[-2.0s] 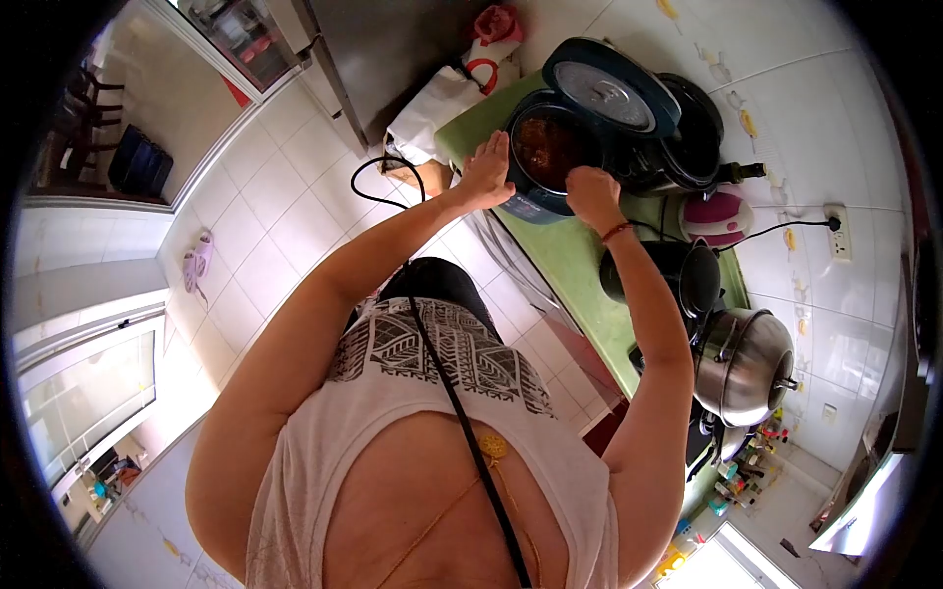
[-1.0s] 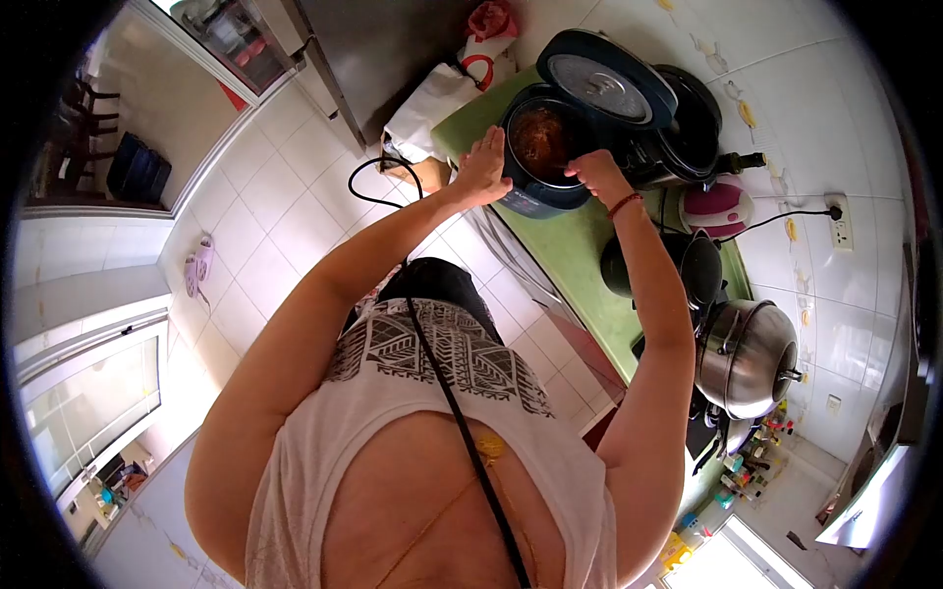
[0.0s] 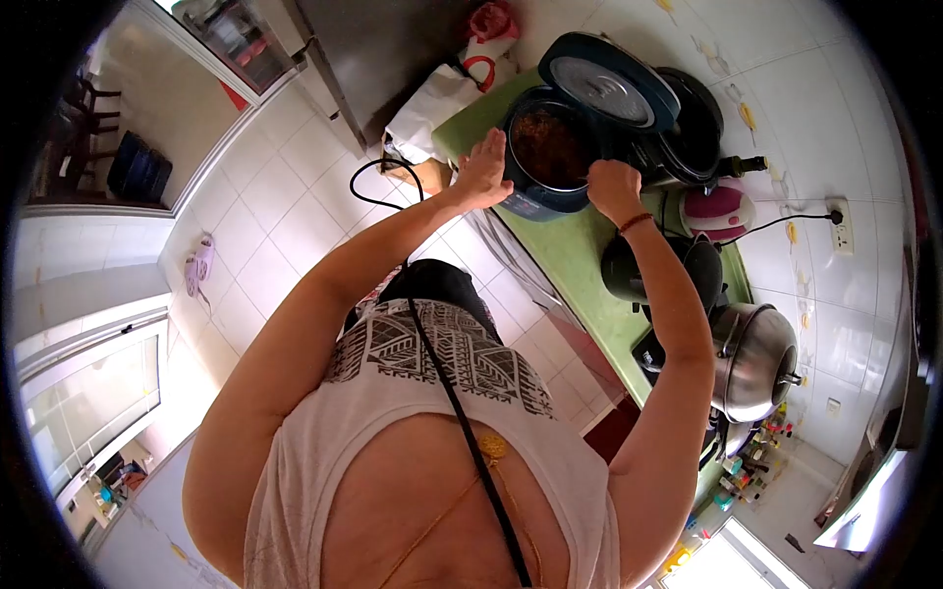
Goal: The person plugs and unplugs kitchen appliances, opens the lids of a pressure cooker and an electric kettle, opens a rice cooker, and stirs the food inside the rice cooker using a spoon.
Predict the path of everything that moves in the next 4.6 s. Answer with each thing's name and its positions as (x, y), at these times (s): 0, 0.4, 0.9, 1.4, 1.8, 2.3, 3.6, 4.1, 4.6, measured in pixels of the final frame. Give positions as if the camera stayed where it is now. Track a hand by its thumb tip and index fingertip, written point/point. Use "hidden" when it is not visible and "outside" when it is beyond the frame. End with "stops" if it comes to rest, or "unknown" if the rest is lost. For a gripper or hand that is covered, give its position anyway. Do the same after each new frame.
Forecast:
metal spoon: (581, 177) (561, 141) (584, 138) (551, 154) (560, 152) (575, 169) (563, 156) (567, 137) (561, 156)
right hand: (598, 182)/(602, 185) (572, 146)/(577, 151) (605, 144)/(607, 145) (574, 159)/(573, 161) (581, 162)/(582, 162) (587, 171)/(594, 176) (572, 164)/(575, 165) (577, 146)/(582, 146) (586, 158)/(588, 161)

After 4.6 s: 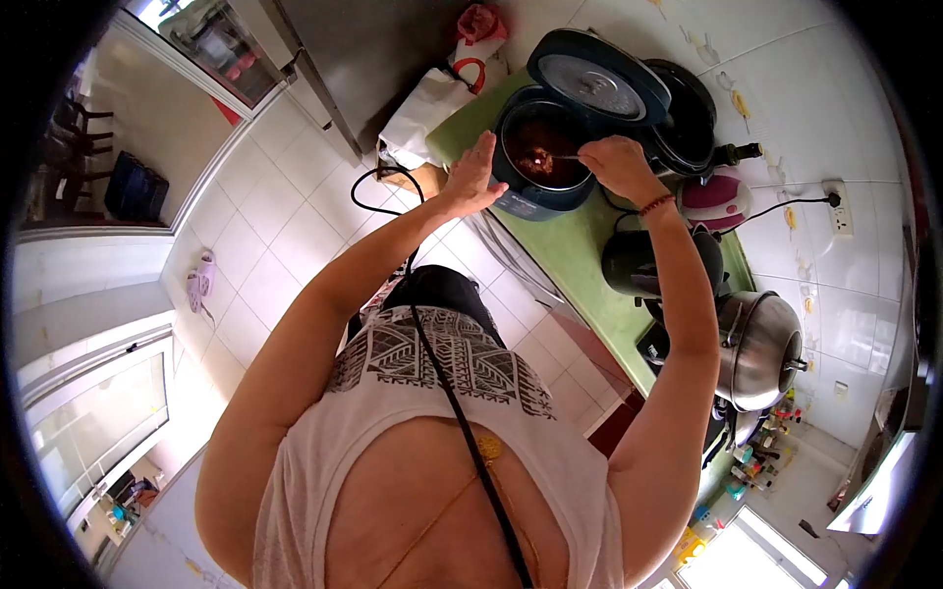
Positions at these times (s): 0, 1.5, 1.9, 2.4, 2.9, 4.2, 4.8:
metal spoon: (561, 158) (565, 137) (564, 167) (571, 161) (580, 156) hidden (534, 161)
black electric kettle: (654, 264) (654, 264) (654, 264) (654, 264) (654, 264) (654, 264) (677, 264)
left hand: (503, 184)/(489, 133) (503, 185)/(490, 135) (504, 185)/(490, 135) (502, 183)/(489, 134) (503, 184)/(489, 134) (544, 161)/(529, 170) (517, 162)/(505, 165)
right hand: (586, 158)/(588, 162) (584, 146)/(586, 148) (578, 160)/(584, 162) (563, 139)/(566, 138) (607, 162)/(606, 162) (694, 323)/(721, 333) (692, 297)/(694, 302)

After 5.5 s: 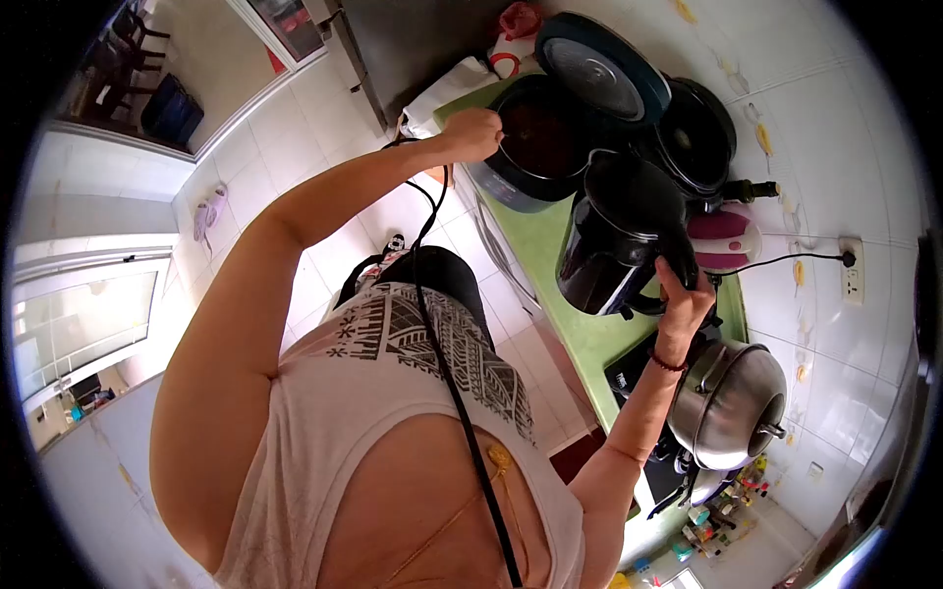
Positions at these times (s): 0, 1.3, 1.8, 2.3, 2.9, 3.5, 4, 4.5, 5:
metal spoon: (513, 135) (514, 156) (507, 153) (510, 153) hidden hidden (561, 161) (574, 142) (557, 130)
black electric kettle: (625, 233) (628, 228) (650, 271) (652, 270) (646, 282) stops
left hand: (498, 136)/(488, 137) (505, 155)/(489, 154) (503, 152)/(492, 157) (503, 158)/(491, 165) (509, 162)/(501, 154) (503, 151)/(505, 151) (499, 133)/(491, 103) (491, 155)/(490, 144) (493, 156)/(502, 138)
right hand: (664, 260)/(666, 261) (673, 254)/(676, 260) (675, 311)/(677, 317) (698, 340)/(677, 331) (635, 316)/(643, 313) (510, 153)/(507, 135) (571, 148)/(573, 156) (594, 145)/(596, 146) (564, 126)/(574, 136)

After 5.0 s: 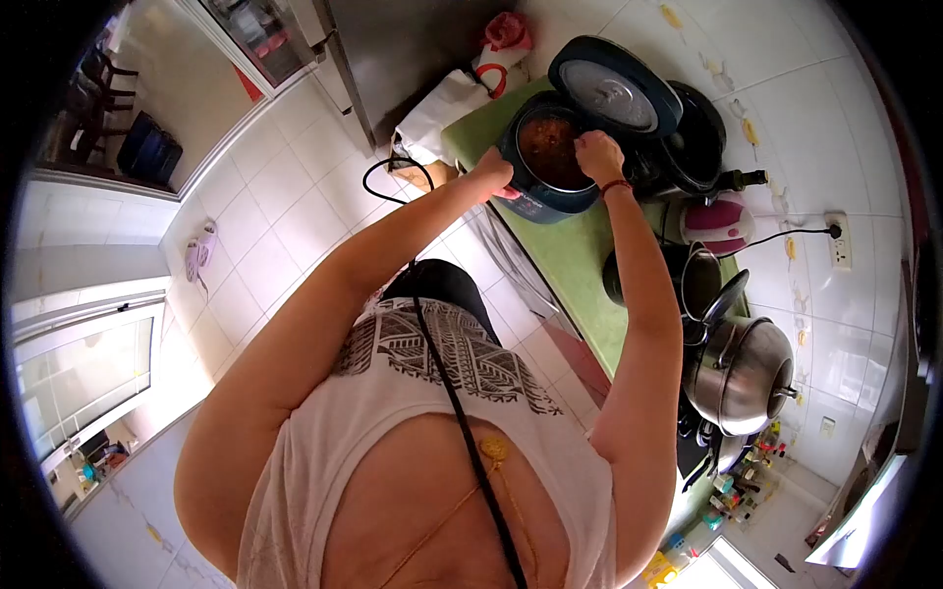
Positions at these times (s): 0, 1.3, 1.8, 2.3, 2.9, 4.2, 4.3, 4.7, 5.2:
metal spoon: (569, 143) (568, 140) (585, 178) (585, 148) (554, 160) (590, 168) (581, 170) (569, 169) (587, 152)
right hand: (576, 139)/(585, 148) (588, 146)/(587, 145) (598, 175)/(605, 176) (600, 148)/(606, 159) (563, 161)/(568, 165) (606, 166)/(612, 177) (593, 170)/(598, 181) (583, 172)/(583, 184) (601, 157)/(604, 157)

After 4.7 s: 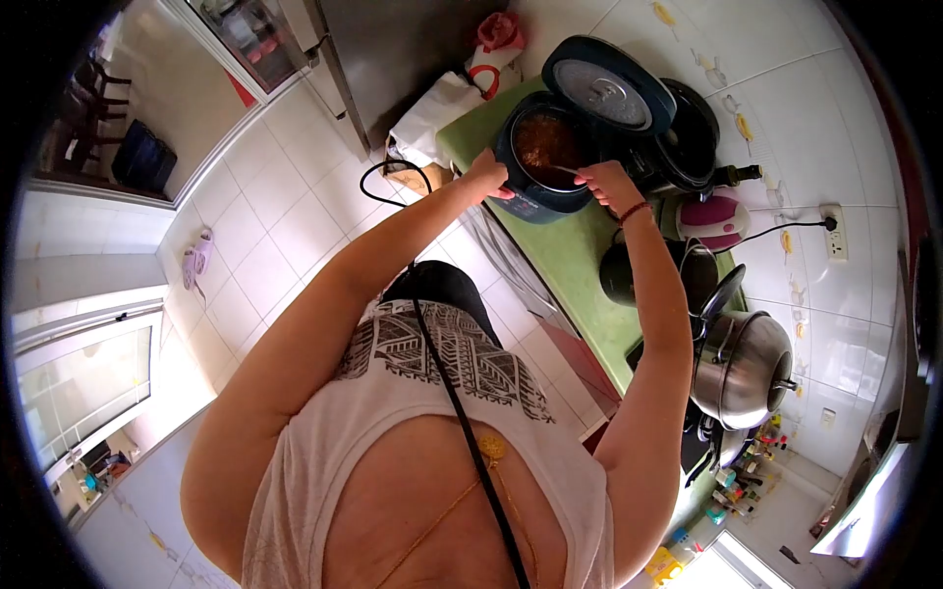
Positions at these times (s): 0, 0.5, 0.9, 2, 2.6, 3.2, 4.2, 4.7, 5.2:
metal spoon: (564, 169) (582, 152) (573, 177) (549, 164) (556, 170) (581, 160) (573, 157) (557, 176) (569, 141)
right hand: (578, 172)/(579, 184) (596, 156)/(599, 157) (585, 175)/(589, 181) (561, 167)/(561, 167) (567, 174)/(566, 176) (594, 159)/(598, 165) (585, 167)/(585, 165) (567, 182)/(562, 184) (588, 141)/(587, 137)

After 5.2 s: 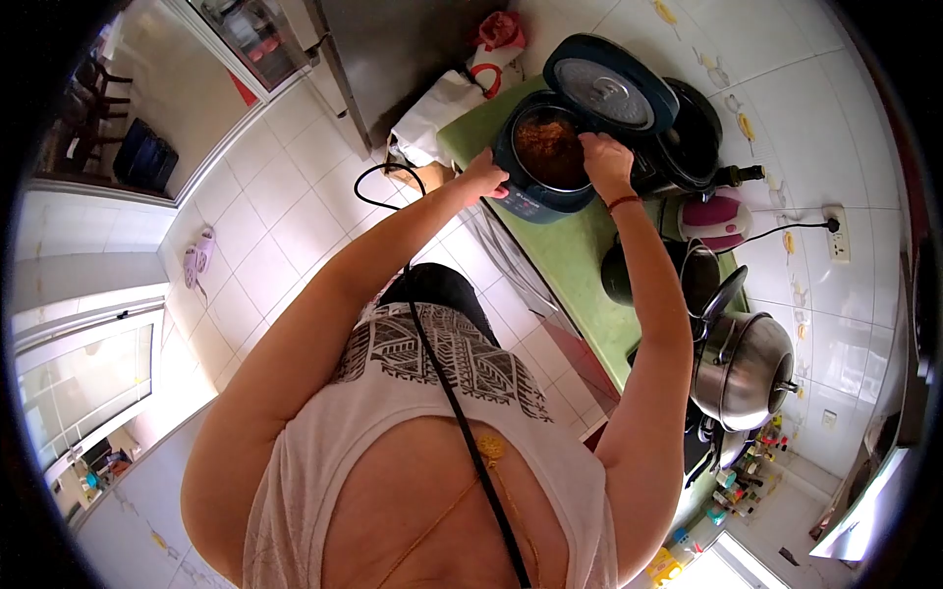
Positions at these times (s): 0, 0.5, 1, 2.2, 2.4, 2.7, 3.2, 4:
metal spoon: (570, 140) (576, 171) (593, 137) (577, 144) (574, 145) (564, 163) (570, 173) (570, 175)
right hand: (589, 141)/(588, 137) (587, 167)/(588, 173) (609, 141)/(610, 138) (553, 149)/(553, 150) (588, 153)/(590, 155) (577, 168)/(573, 169) (597, 178)/(589, 180) (578, 174)/(579, 179)

